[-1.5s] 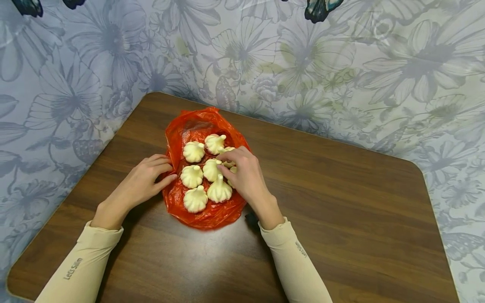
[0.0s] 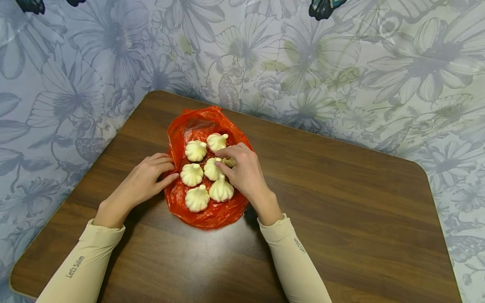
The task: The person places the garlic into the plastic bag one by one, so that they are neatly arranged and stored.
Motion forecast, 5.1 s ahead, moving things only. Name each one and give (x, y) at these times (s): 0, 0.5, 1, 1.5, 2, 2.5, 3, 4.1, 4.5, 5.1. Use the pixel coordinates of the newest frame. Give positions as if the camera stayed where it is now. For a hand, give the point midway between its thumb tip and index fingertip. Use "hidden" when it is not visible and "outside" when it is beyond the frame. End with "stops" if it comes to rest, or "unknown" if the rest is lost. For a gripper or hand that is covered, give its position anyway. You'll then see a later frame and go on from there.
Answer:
right hand: (215, 159) (216, 159) (225, 145) (220, 147) (230, 143) (235, 145) (231, 145) stops

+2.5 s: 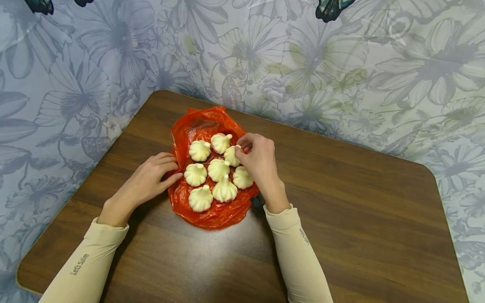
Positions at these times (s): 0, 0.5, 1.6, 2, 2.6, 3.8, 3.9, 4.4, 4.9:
right hand: (238, 146) (234, 146) (232, 149) (234, 151) (234, 150) (237, 146) (237, 145) (247, 137) (274, 139)

